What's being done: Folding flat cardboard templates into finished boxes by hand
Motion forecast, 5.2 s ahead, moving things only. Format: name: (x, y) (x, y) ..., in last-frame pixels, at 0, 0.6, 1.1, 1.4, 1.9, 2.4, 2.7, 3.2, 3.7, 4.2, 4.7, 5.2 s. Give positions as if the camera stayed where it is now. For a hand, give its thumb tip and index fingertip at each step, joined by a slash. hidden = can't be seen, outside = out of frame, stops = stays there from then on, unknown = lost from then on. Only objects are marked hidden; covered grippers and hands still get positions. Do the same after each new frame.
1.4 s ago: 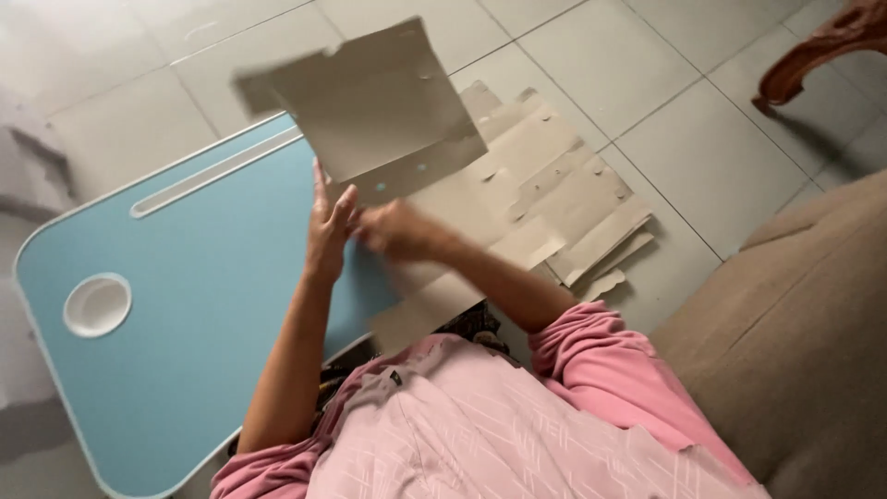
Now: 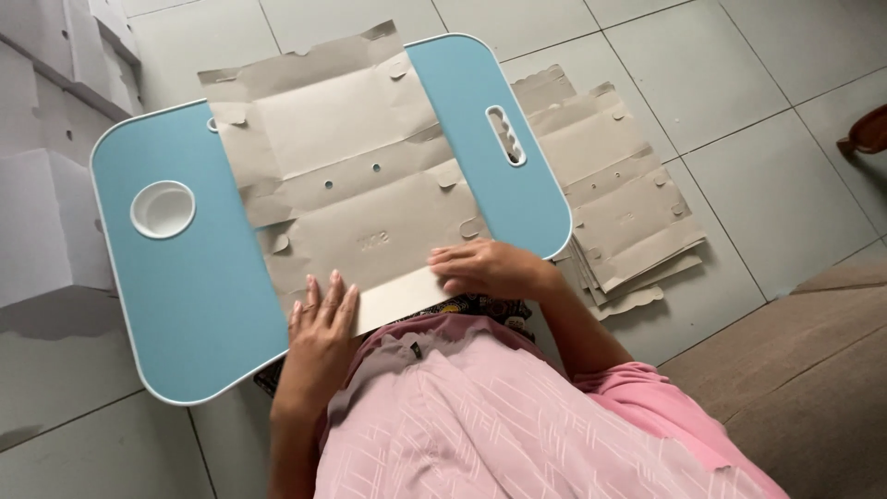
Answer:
cardboard box template, brown inside and white outside: (352, 180) (347, 177) (354, 185) (351, 188) (350, 184) (358, 202) (356, 192) (350, 159) (352, 163) (343, 166) stops
left hand: (356, 343)/(355, 289) (332, 301)/(312, 272) (393, 327)/(373, 272) (353, 328)/(318, 276) (335, 321)/(331, 277) (290, 329)/(293, 294) (261, 262)/(246, 224) (360, 231)/(343, 187) (400, 241)/(394, 204) stops
right hand: (447, 292)/(431, 272) (449, 241)/(443, 222) (401, 333)/(396, 268) (432, 307)/(436, 231) (452, 290)/(437, 239) (485, 253)/(478, 250) (469, 165)/(467, 167) (443, 138)/(442, 110) (372, 104)/(348, 79) (341, 101)/(339, 66) (329, 90)/(339, 90) (326, 74)/(337, 79)

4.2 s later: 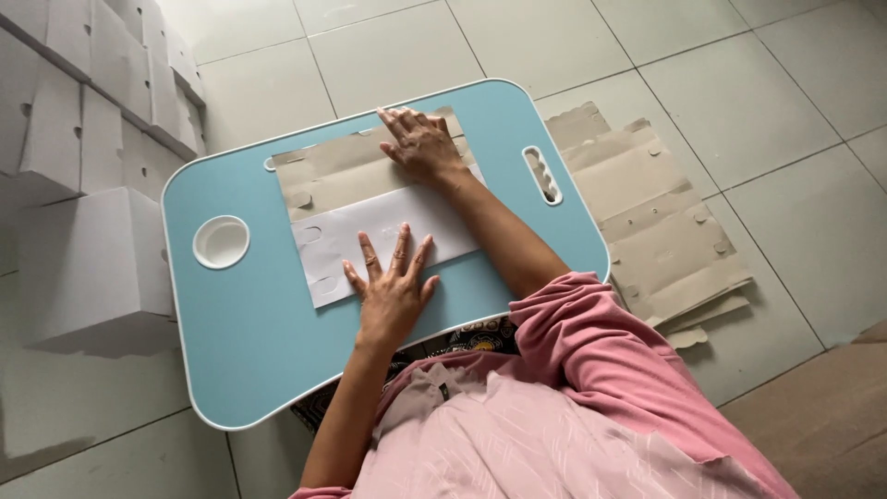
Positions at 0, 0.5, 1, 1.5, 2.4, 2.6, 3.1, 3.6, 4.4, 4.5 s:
left hand: (437, 280)/(429, 241) (437, 281)/(430, 243) (439, 279)/(429, 239) (439, 279)/(429, 239) (434, 282)/(427, 245) (420, 271)/(415, 253) (362, 190)/(351, 170) (350, 188)/(333, 159) (349, 178)/(310, 154) (346, 178)/(307, 153)
right hand: (380, 142)/(379, 110) (369, 132)/(378, 132) (367, 118)/(376, 121) (364, 126)/(369, 122) (353, 188)/(360, 164) (365, 199)/(363, 187) (362, 197)/(349, 170) (384, 175)/(392, 141) (425, 164)/(422, 135) (424, 164)/(423, 135)

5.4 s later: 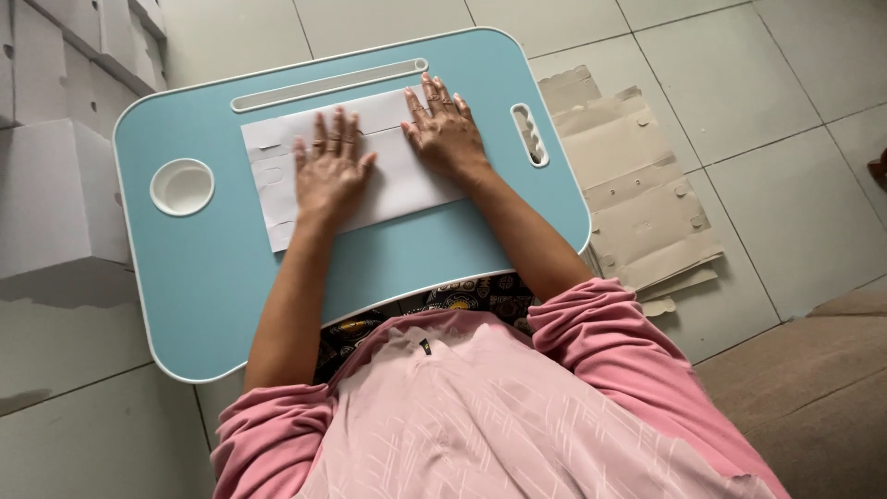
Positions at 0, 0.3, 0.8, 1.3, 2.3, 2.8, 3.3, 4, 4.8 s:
cardboard box template, brown inside and white outside: (367, 166) (358, 163) (361, 161) (363, 160) (360, 162) (358, 159) (356, 157) (362, 160) (369, 184)
left hand: (372, 154)/(350, 115) (295, 142)/(263, 111) (281, 145)/(252, 117) (278, 144)/(249, 115) (310, 149)/(278, 115) (366, 167)/(345, 129) (360, 173)/(341, 136) (332, 203)/(329, 208) (370, 296)/(350, 269)
right hand: (405, 122)/(409, 87) (396, 123)/(402, 89) (292, 171)/(281, 139) (327, 225)/(300, 200) (369, 159)/(358, 140) (373, 152)/(363, 134) (353, 136)/(378, 119) (416, 181)/(427, 180) (415, 276)/(410, 239)

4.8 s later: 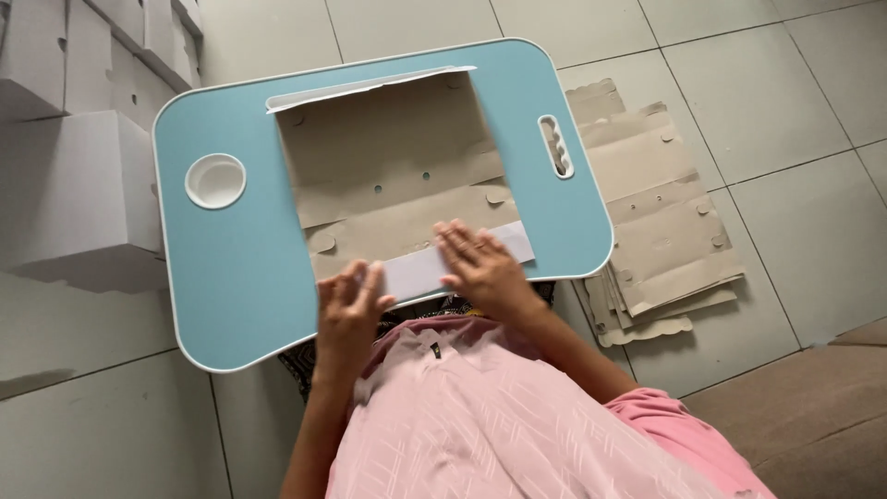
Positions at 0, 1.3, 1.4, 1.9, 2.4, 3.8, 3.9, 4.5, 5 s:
cardboard box template, brown inside and white outside: (402, 187) (410, 202) (410, 201) (418, 200) (401, 186) (390, 177) stops
left hand: (394, 295)/(378, 268) (337, 322)/(339, 316) (341, 327)/(342, 330) (356, 313)/(359, 311) (422, 333)/(424, 289) (451, 333)/(460, 282) (395, 302)/(408, 267) (338, 274)/(329, 237) (432, 281)/(404, 238)
right hand: (439, 278)/(436, 242) (526, 277)/(527, 282) (525, 274)/(528, 281) (521, 308)/(506, 245) (484, 307)/(465, 289) (463, 255)/(449, 235) (463, 257)/(448, 235) (463, 258)/(449, 236) (521, 186)/(509, 170)

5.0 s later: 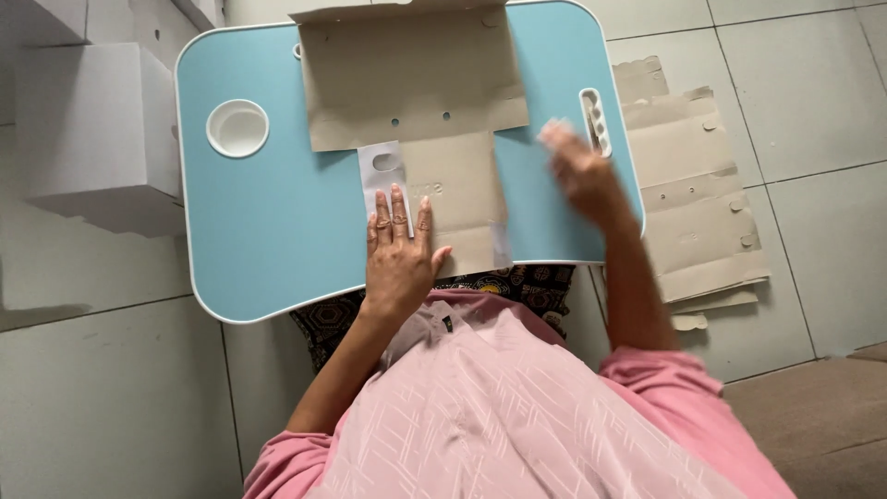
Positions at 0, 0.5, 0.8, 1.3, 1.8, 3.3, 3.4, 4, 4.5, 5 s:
left hand: (451, 249)/(427, 201) (452, 249)/(430, 203) (323, 193)/(282, 157) (291, 132)/(279, 102) (374, 118)/(393, 97) (328, 71)/(324, 29) (302, 87)/(286, 40) (361, 73)/(364, 50) (385, 57)/(308, 31) (370, 79)/(347, 5)
right hand: (554, 158)/(543, 140) (487, 129)/(477, 96) (475, 139)/(461, 113) (476, 139)/(464, 112) (478, 140)/(471, 112) (446, 63)/(436, 53) (450, 64)/(438, 55) (453, 67)/(438, 48) (441, 67)/outside (436, 40)/outside

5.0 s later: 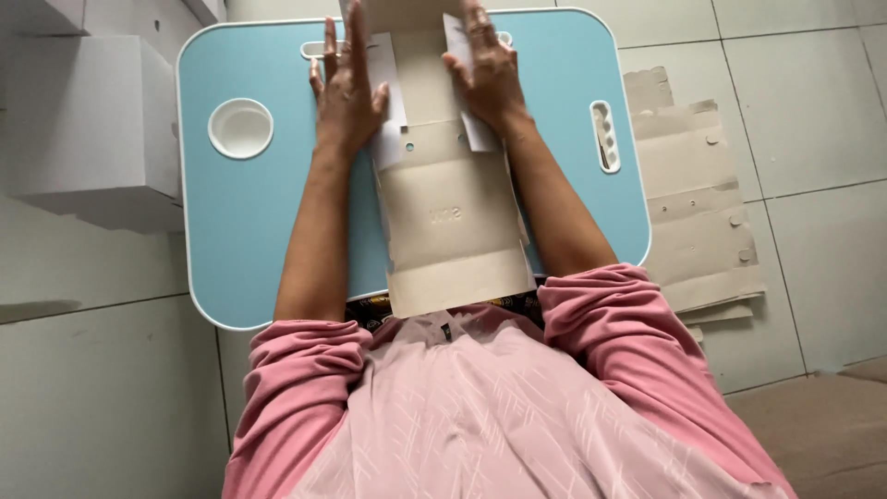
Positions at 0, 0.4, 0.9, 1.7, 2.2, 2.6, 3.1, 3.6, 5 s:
cardboard box template, brown inside and white outside: (437, 152) (434, 154) (431, 160) (428, 152) (430, 163) (413, 160) (397, 157) (394, 155) (454, 139)
left hand: (376, 88)/(355, 15) (398, 83)/(373, 38) (377, 309)/(372, 266) (397, 285)/(394, 274) (358, 267)/(361, 248) (417, 262)/(411, 258) (470, 270)/(461, 259) (457, 267)/(457, 249) (418, 246)/(389, 209)
right hand: (445, 52)/(468, 1) (448, 51)/(446, 17) (534, 306)/(545, 217) (509, 260)/(499, 242) (506, 242)/(503, 233) (484, 240)/(479, 226) (486, 254)/(471, 235) (473, 251)/(484, 214) (447, 254)/(445, 238)

